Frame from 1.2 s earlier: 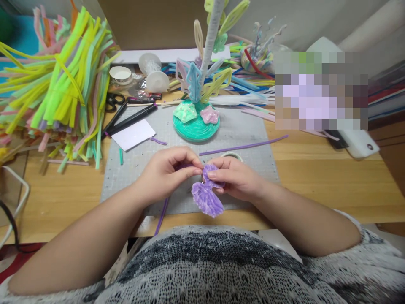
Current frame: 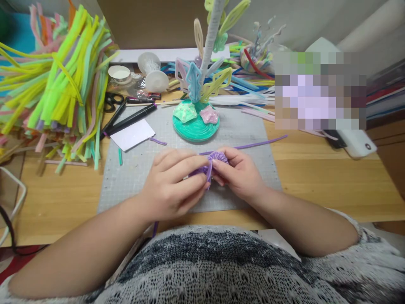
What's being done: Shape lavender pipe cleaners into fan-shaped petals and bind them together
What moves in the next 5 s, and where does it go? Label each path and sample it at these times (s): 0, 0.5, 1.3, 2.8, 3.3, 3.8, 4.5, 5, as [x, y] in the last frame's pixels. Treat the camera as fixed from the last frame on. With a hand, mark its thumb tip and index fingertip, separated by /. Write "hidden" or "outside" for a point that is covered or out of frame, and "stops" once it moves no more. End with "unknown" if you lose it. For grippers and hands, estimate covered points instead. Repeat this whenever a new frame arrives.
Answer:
lavender fan-shaped pipe cleaner petals: [212, 165] [208, 185] [224, 193] [208, 183] [206, 189] [211, 185] [207, 180] [190, 147]
long lavender pipe cleaner: [209, 171] [165, 167] [175, 200] [245, 204] [237, 207] [240, 202] [233, 198] [210, 160]
left hand: [202, 185]/[205, 184] [191, 158]/[190, 167] [209, 182]/[212, 175] [211, 192]/[210, 176] [209, 199]/[204, 185] [212, 176]/[204, 174] [207, 169]/[201, 175] [190, 147]/[186, 149]
right hand: [210, 160]/[211, 165] [205, 173]/[206, 176] [206, 173]/[204, 179] [207, 182]/[209, 178] [204, 188]/[206, 184] [202, 177]/[207, 179] [204, 169]/[206, 169] [219, 162]/[202, 173]

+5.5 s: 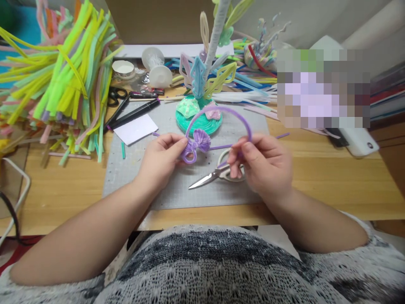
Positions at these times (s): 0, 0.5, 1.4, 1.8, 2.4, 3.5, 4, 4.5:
lavender fan-shaped pipe cleaner petals: [195, 144] [203, 153] [206, 154] stops
long lavender pipe cleaner: [229, 111] [228, 125] [231, 129] [248, 131] [236, 134] [249, 123] [247, 122] [245, 128]
left hand: [193, 139]/[188, 143] [202, 149]/[196, 154] [204, 151]/[198, 155] [204, 151]/[196, 155] [210, 156]/[202, 159] stops
right hand: [239, 147]/[231, 151] [226, 166]/[216, 167] [219, 169]/[213, 167] [233, 170]/[234, 164] [214, 166]/[205, 165] [216, 162]/[210, 161] stops

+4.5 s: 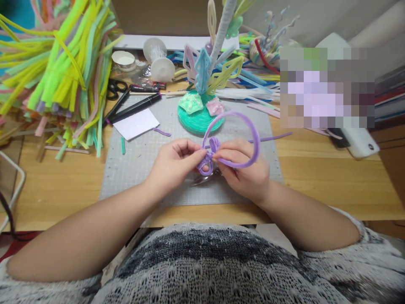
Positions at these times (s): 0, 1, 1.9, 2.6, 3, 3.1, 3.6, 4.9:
lavender fan-shaped pipe cleaner petals: [211, 152] [211, 163] [213, 166] [213, 169] [213, 170] [213, 168] [210, 168] [208, 159]
long lavender pipe cleaner: [251, 125] [224, 118] [226, 147] [220, 136] [221, 134] [220, 134] [222, 131] [214, 128]
left hand: [213, 152]/[204, 155] [214, 160]/[199, 127] [217, 159]/[212, 159] [218, 163]/[211, 163] [216, 163]/[211, 163] [216, 163]/[211, 163] [214, 157]/[213, 161] [215, 158]/[212, 153]
right hand: [218, 159]/[212, 160] [218, 150]/[216, 151] [214, 154]/[212, 154] [214, 159]/[215, 161] [216, 154]/[213, 154] [220, 144]/[217, 152] [218, 151]/[219, 153] [216, 155]/[214, 158]

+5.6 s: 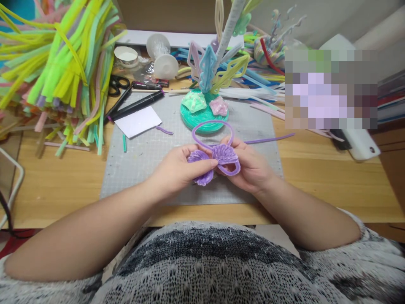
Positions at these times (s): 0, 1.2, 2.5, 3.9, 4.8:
lavender fan-shaped pipe cleaner petals: [214, 162] [212, 161] [215, 161] [198, 143] [211, 155]
long lavender pipe cleaner: [218, 122] [228, 122] [207, 122] [214, 180] [200, 213]
left hand: [221, 164]/[215, 159] [219, 163]/[215, 159] [220, 166]/[217, 160] [205, 147]/[202, 146] [207, 158]/[213, 155]
right hand: [222, 149]/[224, 148] [221, 153]/[232, 152] [222, 143]/[219, 152] [215, 188]/[201, 189] [215, 156]/[212, 163]

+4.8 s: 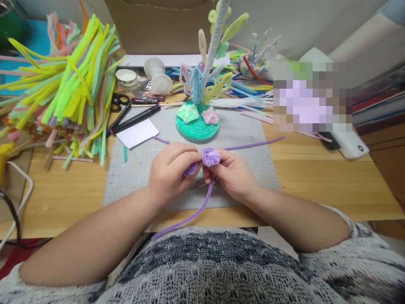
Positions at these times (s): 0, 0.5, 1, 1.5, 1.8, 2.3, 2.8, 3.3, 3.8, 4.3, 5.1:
lavender fan-shaped pipe cleaner petals: [203, 160] [202, 165] [200, 157] [199, 165] [198, 164] [200, 170] [202, 171] [200, 166] [197, 164] [197, 159] [196, 163]
long lavender pipe cleaner: [195, 215] [198, 211] [212, 213] [212, 216] [213, 218] [192, 219] [189, 222] [193, 224] [200, 221] [156, 188] [283, 151]
left hand: [200, 164]/[205, 160] [199, 166]/[206, 161] [207, 159]/[202, 155] [203, 153]/[199, 158] [201, 153]/[198, 158] [204, 152]/[201, 163] [206, 159]/[200, 166] [202, 156]/[196, 161] [207, 160]/[201, 159] [206, 165]/[201, 163] [203, 160]/[197, 159]
right hand: [205, 162]/[205, 168] [204, 168]/[205, 174] [206, 157]/[214, 171] [204, 160]/[214, 174] [201, 166]/[214, 180] [206, 160]/[212, 162] [207, 160]/[213, 165] [208, 161]/[209, 151] [207, 165]/[202, 164] [206, 166]/[204, 168] [211, 152]/[211, 154]

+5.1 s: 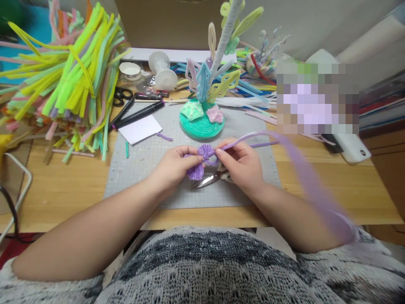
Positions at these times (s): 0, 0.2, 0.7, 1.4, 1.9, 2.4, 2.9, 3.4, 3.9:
lavender fan-shaped pipe cleaner petals: [200, 161] [201, 164] [198, 158] [203, 166] [205, 163] [206, 162] [207, 162] [219, 170] [219, 169]
long lavender pipe cleaner: [291, 152] [237, 113] [206, 224] [243, 219] [255, 206] [250, 219] [264, 206] [282, 130] [293, 135]
left hand: [207, 158]/[201, 157] [208, 158]/[205, 157] [206, 150]/[201, 155] [210, 156]/[206, 161] [206, 146]/[206, 156] [209, 154]/[201, 162] [204, 150]/[204, 157] [221, 168]/[217, 151] [215, 156]/[204, 164]
right hand: [215, 151]/[216, 152] [216, 151]/[216, 153] [210, 164]/[210, 165] [216, 161]/[217, 161] [219, 155]/[220, 156] [215, 163]/[216, 164] [220, 154]/[222, 155] [218, 154]/[222, 153] [220, 155]/[213, 158]

